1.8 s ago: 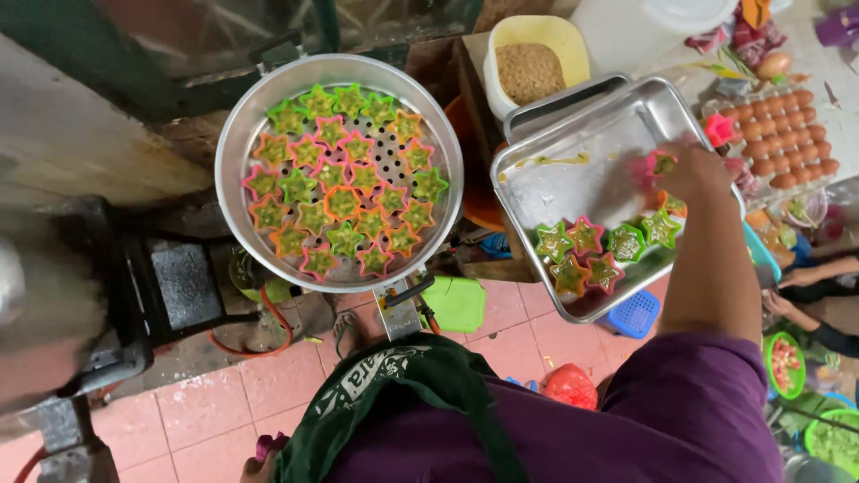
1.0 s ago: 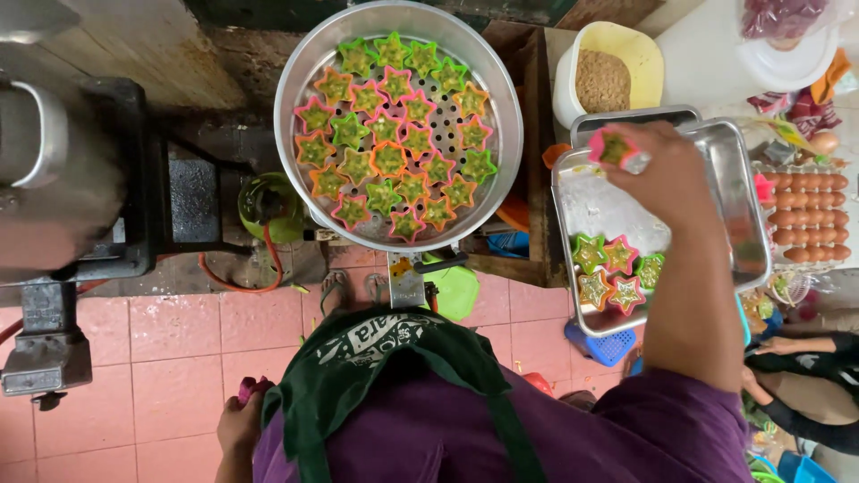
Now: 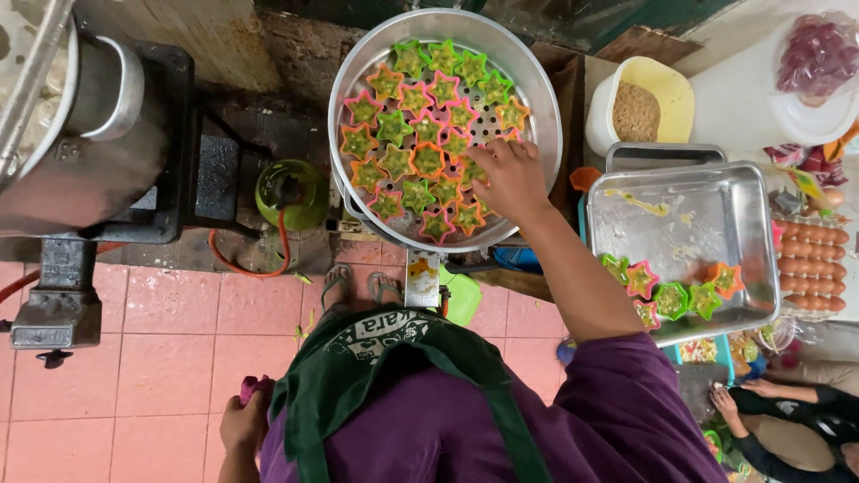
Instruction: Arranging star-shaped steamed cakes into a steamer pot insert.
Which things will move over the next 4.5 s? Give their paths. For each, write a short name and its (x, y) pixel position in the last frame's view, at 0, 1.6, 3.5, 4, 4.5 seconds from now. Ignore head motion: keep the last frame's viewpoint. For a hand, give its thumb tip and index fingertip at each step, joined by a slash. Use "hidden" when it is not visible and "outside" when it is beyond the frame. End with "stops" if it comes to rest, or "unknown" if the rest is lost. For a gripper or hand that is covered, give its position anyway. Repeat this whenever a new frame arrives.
pink star cake mold: (475, 169) (486, 142) stops
orange star cake mold: (725, 279) (725, 279) (727, 268) (722, 261) (706, 198)
right hand: (480, 177)/(471, 151) (495, 155)/(481, 125) (710, 268)/(749, 273) (710, 267)/(733, 262) (686, 211)/(709, 188)

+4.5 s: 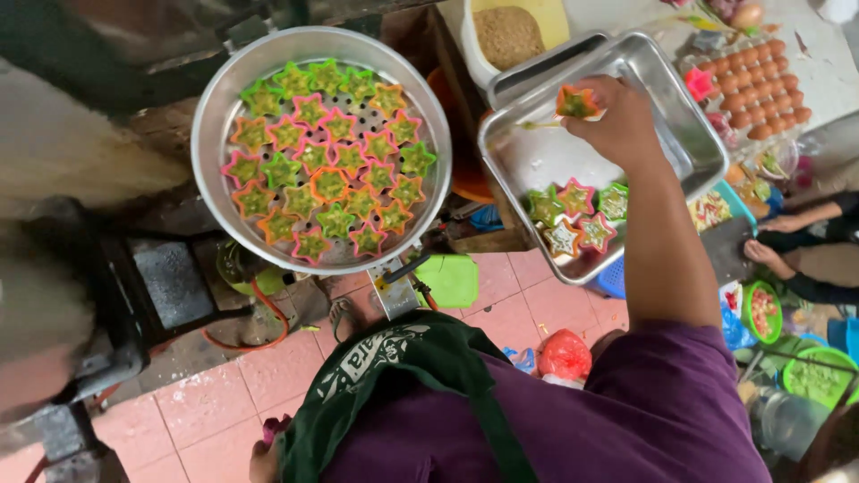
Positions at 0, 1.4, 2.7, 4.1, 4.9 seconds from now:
orange star cake mold: (577, 103) (361, 114) (361, 116) (373, 117) (373, 117)
magenta cloth: hidden (276, 460) (279, 460) (410, 313) (422, 294)
right hand: (569, 123)/(579, 90) (370, 133)/(359, 107) (372, 130)/(360, 105) (453, 329)/(434, 300) (446, 267)/(451, 261)

